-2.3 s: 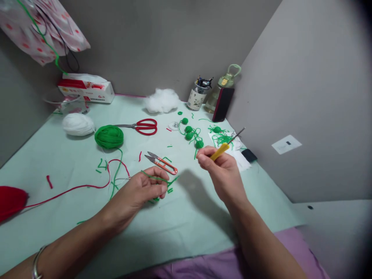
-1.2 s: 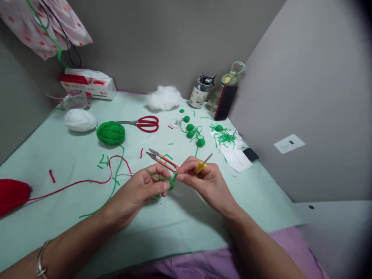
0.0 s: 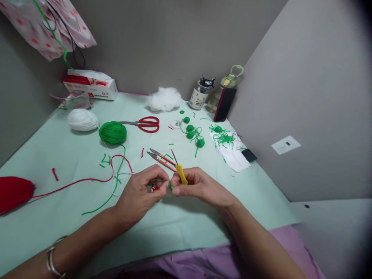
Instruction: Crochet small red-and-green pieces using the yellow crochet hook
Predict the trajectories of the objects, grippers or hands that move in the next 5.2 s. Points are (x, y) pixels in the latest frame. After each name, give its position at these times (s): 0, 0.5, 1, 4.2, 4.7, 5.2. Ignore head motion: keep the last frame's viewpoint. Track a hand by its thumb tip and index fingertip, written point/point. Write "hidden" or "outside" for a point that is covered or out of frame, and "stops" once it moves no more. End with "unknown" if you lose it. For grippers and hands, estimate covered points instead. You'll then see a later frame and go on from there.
yellow crochet hook: (181, 174) (183, 165) (210, 163) (192, 160) stops
left hand: (168, 182)/(165, 187) (163, 179)/(164, 184) (165, 177)/(161, 190) (168, 183)/(163, 194) stops
right hand: (169, 190)/(174, 189) (173, 176)/(177, 178) (192, 173)/(195, 178) unknown

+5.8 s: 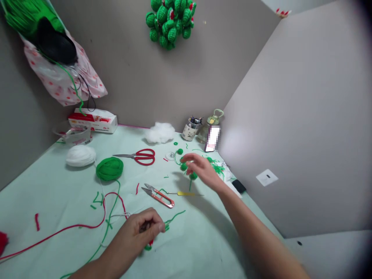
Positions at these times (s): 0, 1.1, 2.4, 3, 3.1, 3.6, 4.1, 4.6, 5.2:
small red-and-green crochet piece: (149, 242) (144, 224) (160, 216) (160, 214) (160, 213) (156, 212) (155, 212) (155, 217) (157, 214)
left hand: (166, 223)/(160, 235) (158, 223)/(154, 227) (162, 215)/(160, 209) (162, 217)/(162, 208) (162, 216)/(161, 207) (158, 215)/(152, 211) (158, 214)/(155, 207) (161, 217)/(156, 214) (161, 217)/(160, 213)
right hand: (188, 162)/(184, 158) (158, 230)/(163, 236) (159, 218)/(163, 211) (162, 213)/(164, 209) (161, 213)/(163, 210) (153, 221)/(158, 215) (157, 215)/(156, 217) (168, 205)/(169, 202) (155, 220)/(162, 225)

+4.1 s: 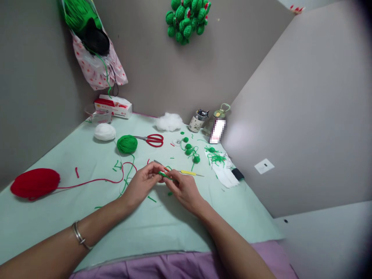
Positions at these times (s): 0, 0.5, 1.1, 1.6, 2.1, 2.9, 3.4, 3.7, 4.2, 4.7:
right hand: (165, 179)/(163, 181) (174, 169)/(175, 169) (164, 179)/(168, 186) (166, 175)/(170, 183) (171, 171)/(170, 177) (163, 179)/(166, 182) (166, 182)/(168, 183) (169, 173)/(169, 177) (166, 175)/(170, 171) (170, 174)/(170, 174)

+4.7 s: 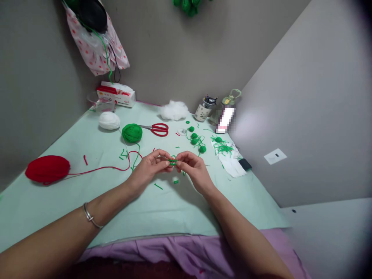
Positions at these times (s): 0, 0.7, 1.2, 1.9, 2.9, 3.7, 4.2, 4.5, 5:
small red-and-green crochet piece: (173, 162) (175, 179) (165, 157) (170, 160) (183, 153) stops
red yarn ball: (48, 169) (48, 169) (48, 169) (48, 169) (48, 169) (48, 169) (48, 168) (49, 168) (103, 105)
red yarn strand: (124, 170) (124, 170) (124, 170) (124, 170) (122, 170) (122, 171) (102, 162) (127, 185) (145, 160)
left hand: (173, 162)/(171, 160) (179, 180)/(175, 177) (165, 154)/(160, 156) (171, 161)/(167, 160) (118, 141)/(119, 143) (115, 169)/(112, 169) (81, 160)/(79, 165) (57, 177)/(62, 157) (105, 122)/(103, 101)
right hand: (176, 162)/(177, 162) (184, 157)/(178, 158) (185, 154)/(183, 155) (201, 144)/(202, 147) (134, 162)/(132, 168) (157, 154)/(151, 155) (127, 169)/(124, 172) (167, 185)/(161, 188) (184, 195)/(181, 175)

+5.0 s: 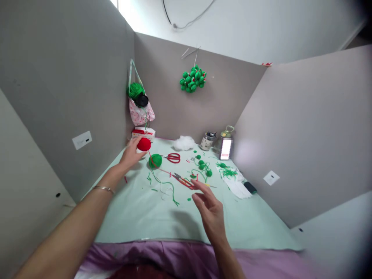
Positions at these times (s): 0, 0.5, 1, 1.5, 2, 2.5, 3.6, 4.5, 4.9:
red yarn ball: (144, 144) (153, 147) stops
red yarn strand: (171, 174) (162, 222) (170, 211) (182, 219) (181, 219) (179, 226) (174, 232) (171, 221) (169, 233)
left hand: (147, 154)/(146, 143) (164, 200)/(170, 203) (151, 186)/(158, 196) (192, 185)/(196, 199) (179, 215)/(175, 211) (175, 256)/(171, 262) (162, 202)/(157, 205) (174, 205)/(178, 207) (169, 233)/(169, 253)
right hand: (194, 195)/(192, 184) (166, 225)/(167, 223) (186, 214)/(186, 213) (171, 229)/(170, 232) (181, 217)/(181, 218) (179, 214)/(178, 222) (189, 237)/(193, 246) (178, 221)/(179, 223) (179, 221)/(177, 219)

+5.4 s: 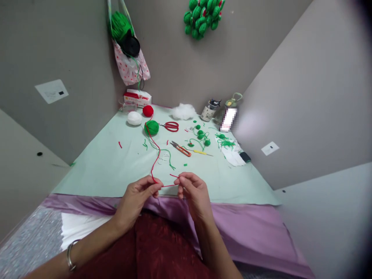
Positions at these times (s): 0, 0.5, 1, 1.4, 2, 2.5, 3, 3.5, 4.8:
yellow crochet hook: (199, 152) (199, 152) (199, 152) (196, 152) (202, 154) (205, 165) (208, 183) (209, 189) (199, 176)
red yarn strand: (169, 186) (169, 183) (169, 185) (164, 176) (166, 172) (174, 173) (175, 177) (178, 182) (180, 181)
left hand: (165, 184)/(162, 189) (173, 179)/(171, 181) (170, 184)/(168, 188) (164, 176)/(158, 176) (168, 170)/(163, 168) (176, 172)/(170, 168) (177, 175)/(171, 171) (179, 181)/(172, 174) (181, 180)/(179, 177)

